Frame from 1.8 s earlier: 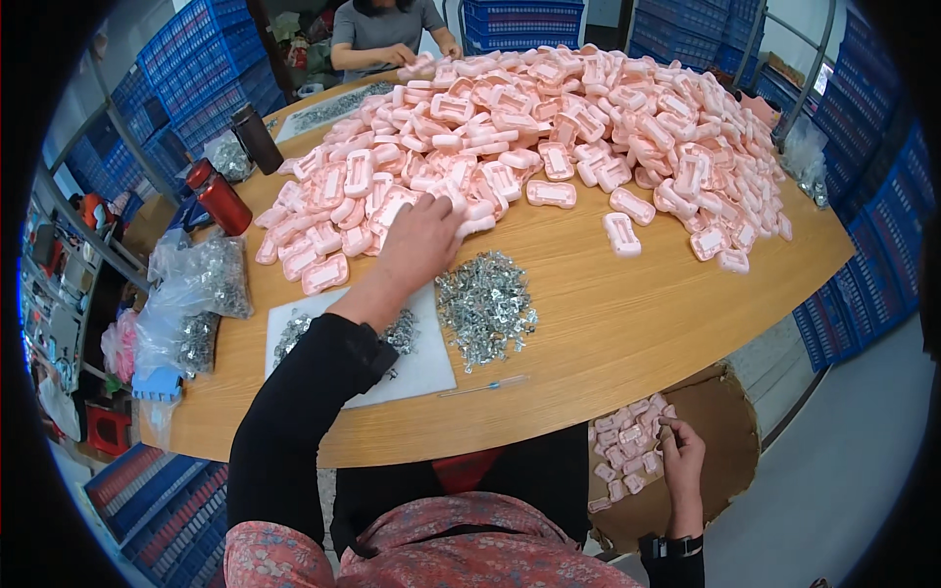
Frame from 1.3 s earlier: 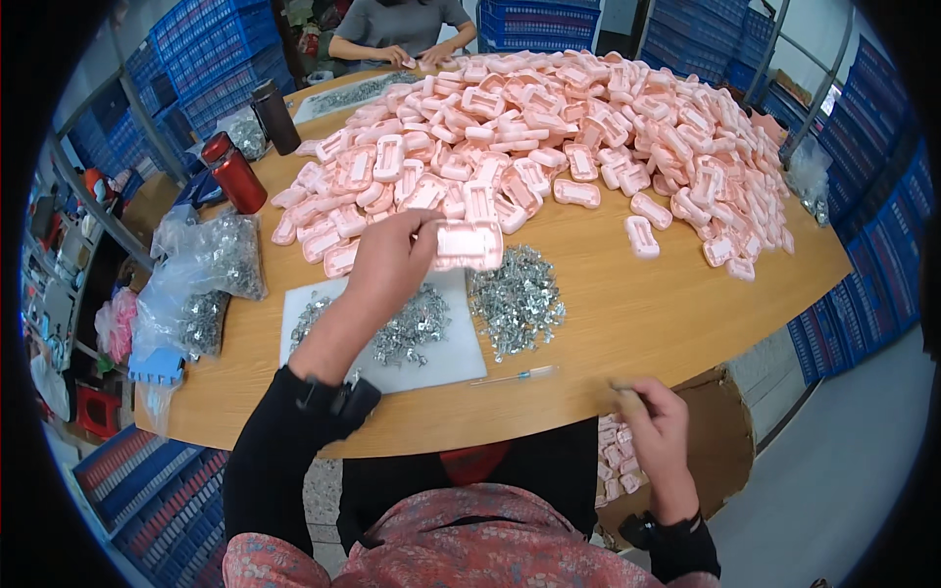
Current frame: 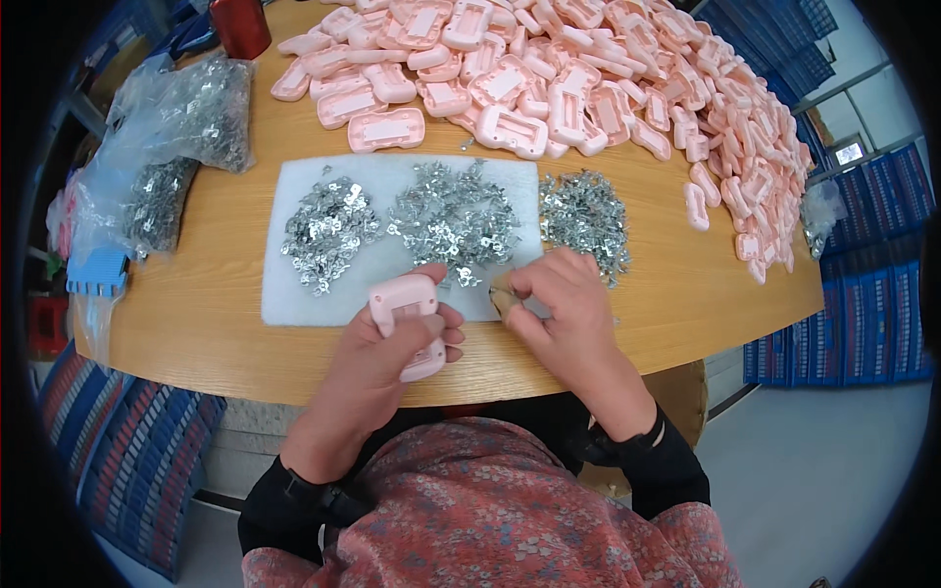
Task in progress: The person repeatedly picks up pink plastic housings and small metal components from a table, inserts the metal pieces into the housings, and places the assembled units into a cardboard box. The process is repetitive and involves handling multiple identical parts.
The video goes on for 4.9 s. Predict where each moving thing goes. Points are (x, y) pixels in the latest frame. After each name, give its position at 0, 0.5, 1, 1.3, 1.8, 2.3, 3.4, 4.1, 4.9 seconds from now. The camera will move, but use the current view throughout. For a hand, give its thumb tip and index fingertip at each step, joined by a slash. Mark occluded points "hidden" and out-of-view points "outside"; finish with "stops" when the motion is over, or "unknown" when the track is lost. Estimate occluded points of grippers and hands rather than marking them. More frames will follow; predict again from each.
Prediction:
pink plastic housing: (409, 326) (433, 320) (437, 323) (441, 339) (429, 283) (444, 295) (467, 352) (474, 348) (478, 365)
small metal contact: (493, 293) (481, 319) (484, 329) (491, 316) (491, 354) (482, 352) (495, 323) (484, 325) (488, 333)
left hand: (436, 319)/(439, 274) (471, 327)/(470, 272) (470, 327)/(471, 277) (409, 280)/(481, 287) (367, 234)/(446, 205) (380, 261)/(441, 225) (461, 301)/(500, 297) (462, 302)/(498, 299) (474, 342)/(486, 306)
right hand: (512, 309)/(511, 292) (502, 338)/(513, 326) (503, 340)/(501, 324) (512, 330)/(513, 308) (495, 351)/(489, 346) (491, 356)/(477, 346) (508, 337)/(511, 317) (506, 339)/(507, 318) (497, 334)/(491, 322)

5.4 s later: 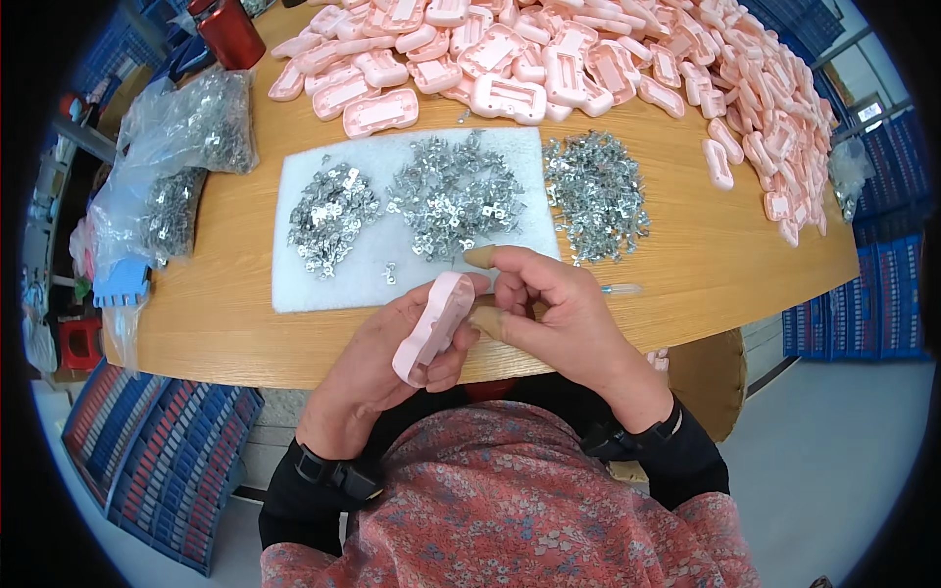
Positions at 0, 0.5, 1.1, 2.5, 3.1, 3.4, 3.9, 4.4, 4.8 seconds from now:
pink plastic housing: (434, 329) (399, 366) (337, 363) (372, 329) (385, 342) (395, 343) (339, 355) (367, 336) (421, 321)
small metal contact: hidden hidden (365, 257) (384, 308) hidden hidden hidden hidden hidden
left hand: (430, 289)/(481, 287) (392, 337)/(428, 305) (325, 350)/(357, 303) (330, 291)/(383, 269) (356, 314)/(382, 270) (379, 333)/(381, 274) (349, 325)/(379, 313) (349, 311)/(379, 281) (389, 322)/(395, 288)
right hand: (491, 318)/(480, 270) (479, 286)/(473, 263) (391, 253)/(378, 246) (407, 324)/(382, 299) (392, 296)/(387, 287) (398, 302)/(393, 297) (383, 328)/(369, 293) (396, 375)/(394, 321) (467, 358)/(463, 324)

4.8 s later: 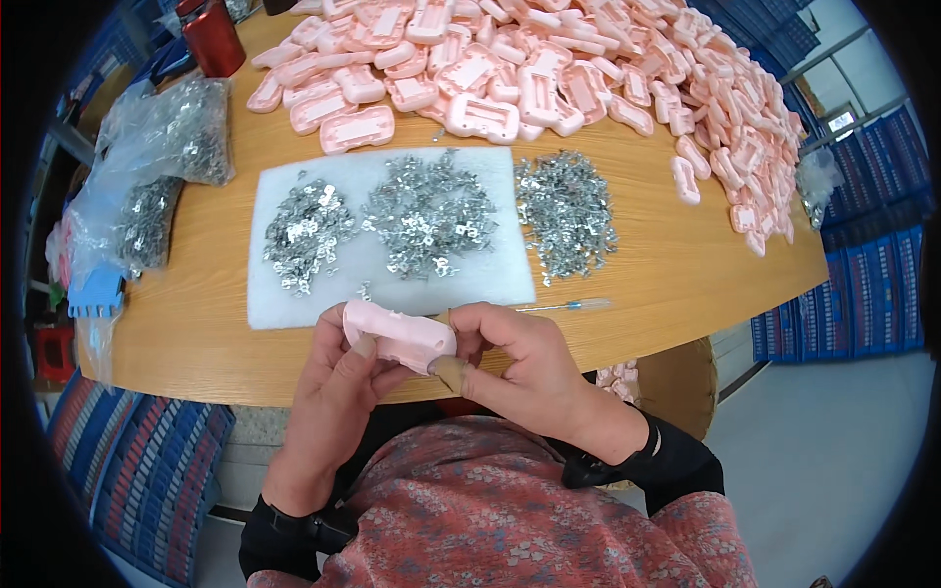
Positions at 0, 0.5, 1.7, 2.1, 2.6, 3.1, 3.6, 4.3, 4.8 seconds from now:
pink plastic housing: (398, 337) (434, 387) (468, 279) (457, 281) (446, 323) (452, 339) (452, 347) (414, 332) (395, 335)
small metal contact: hidden hidden (527, 284) (496, 294) (488, 295) (459, 307) (472, 306) hidden hidden
left hand: (368, 338)/(372, 304) (445, 403)/(466, 360) (507, 299)/(488, 238) (486, 304)/(476, 240) (440, 277)/(471, 267) (425, 275)/(479, 288) (428, 278)/(488, 288) (414, 307)/(447, 287) (398, 302)/(448, 293)
right hand: (445, 373)/(440, 339) (530, 317)/(530, 291) (542, 294)/(546, 259) (523, 299)/(525, 282) (505, 308)/(508, 292) (483, 320)/(478, 301) (477, 309)/(467, 296) (478, 308)/(467, 284) (454, 321)/(445, 280)

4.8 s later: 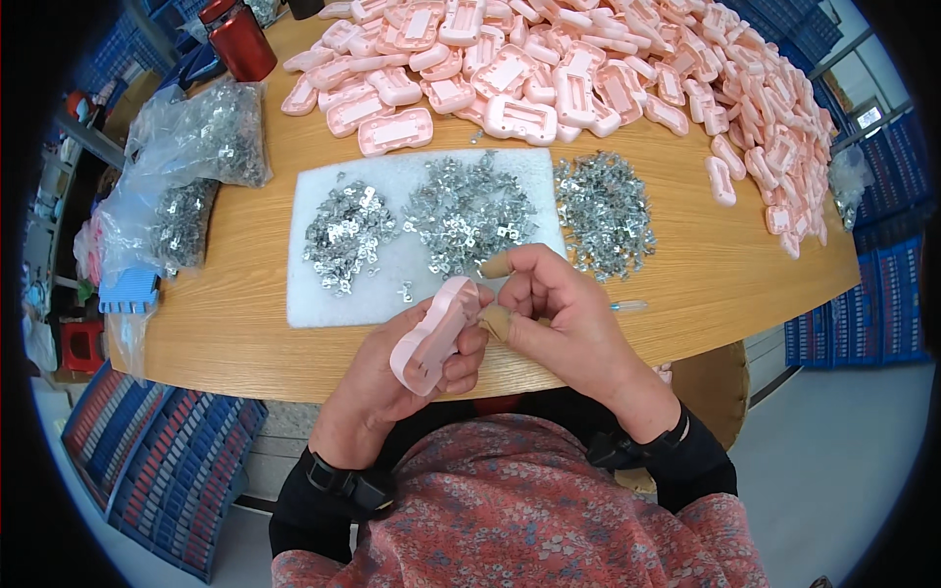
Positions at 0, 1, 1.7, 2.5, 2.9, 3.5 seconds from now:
pink plastic housing: (435, 335) (557, 311) hidden hidden hidden hidden
pink plastic housing: (396, 131) (396, 131) (394, 131) (406, 263) (371, 320) (369, 322)
pink plastic housing: (519, 119) (519, 119) (519, 119) (486, 110) (457, 86) (470, 62)
left hand: (439, 303)/(489, 295) (537, 302)/(539, 269) (397, 149)/(391, 118) (417, 301)/(401, 225) (391, 351)/(375, 278) (391, 351)/(371, 280)
right hand: (495, 322)/(486, 281) (560, 365)/(585, 311) (711, 402)/(721, 385) (494, 150)/(476, 139) (476, 118)/(458, 107) (463, 115)/(452, 110)

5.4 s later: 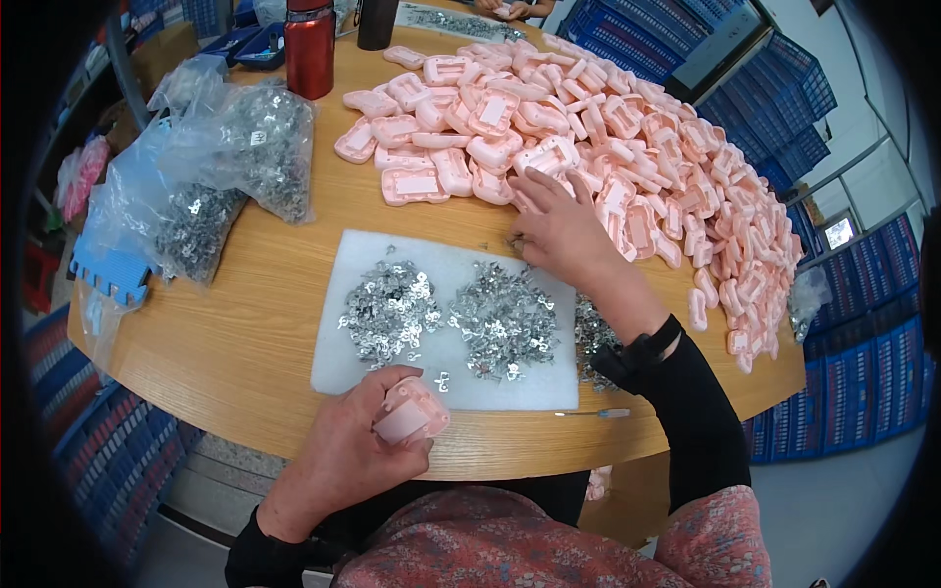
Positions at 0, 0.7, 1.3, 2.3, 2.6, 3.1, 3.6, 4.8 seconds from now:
pink plastic housing: (410, 415) (405, 418) (420, 424) (434, 382) (469, 393) (468, 380) (484, 390) (535, 405)
small metal contact: hidden hidden hidden (512, 336) (510, 380) (516, 384) (558, 376) (546, 385)
left hand: (426, 439)/(413, 378) (432, 448)/(408, 387) (455, 446)/(435, 389) (465, 376)/(459, 345) (504, 390)/(499, 358) (505, 390)/(485, 341) (482, 361)/(503, 341) (544, 425)/(543, 361)
right hand: (530, 251)/(519, 239) (514, 276)/(507, 267) (502, 246)/(500, 237) (516, 336)/(513, 328) (522, 381)/(512, 373) (530, 392)/(521, 380) (567, 383)/(557, 374) (568, 397)/(571, 383)

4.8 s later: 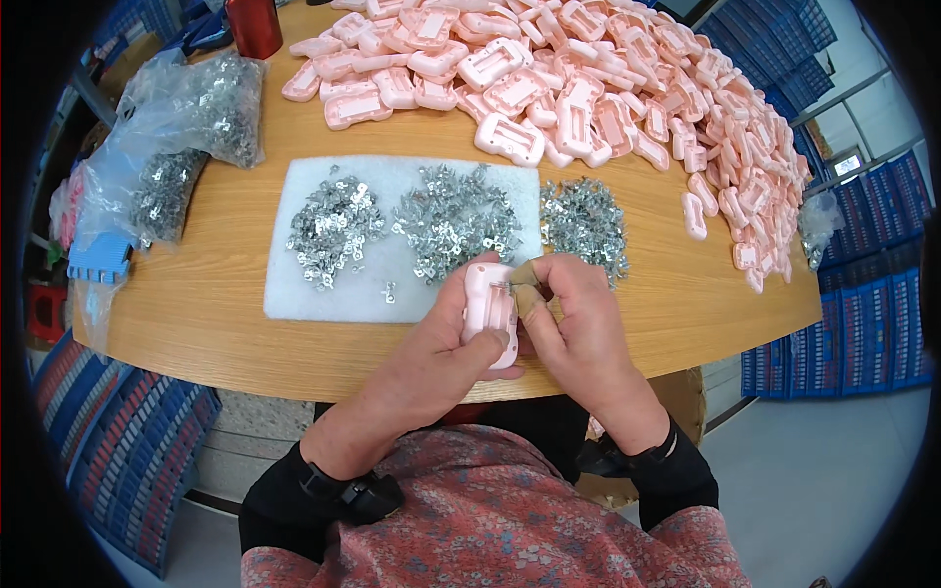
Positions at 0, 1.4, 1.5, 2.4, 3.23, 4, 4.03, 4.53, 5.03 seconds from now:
pink plastic housing: (491, 313) (477, 341) (450, 330) (449, 320) (476, 414) (418, 311) (424, 310) (445, 315) (442, 320)
left hand: (501, 334)/(499, 263) (465, 313)/(479, 282) (450, 303)/(476, 282) (442, 288)/(453, 260) (477, 405)/(504, 383) (455, 309)/(456, 271) (460, 311)/(460, 271) (483, 320)/(482, 277) (436, 277)/(479, 272)
right hand: (529, 302)/(529, 284) (525, 308)/(520, 295) (538, 307)/(537, 295) (454, 387)/(479, 308) (561, 335)/(564, 311) (515, 321)/(511, 302) (514, 326)/(511, 307) (523, 335)/(521, 313) (514, 330)/(514, 319)

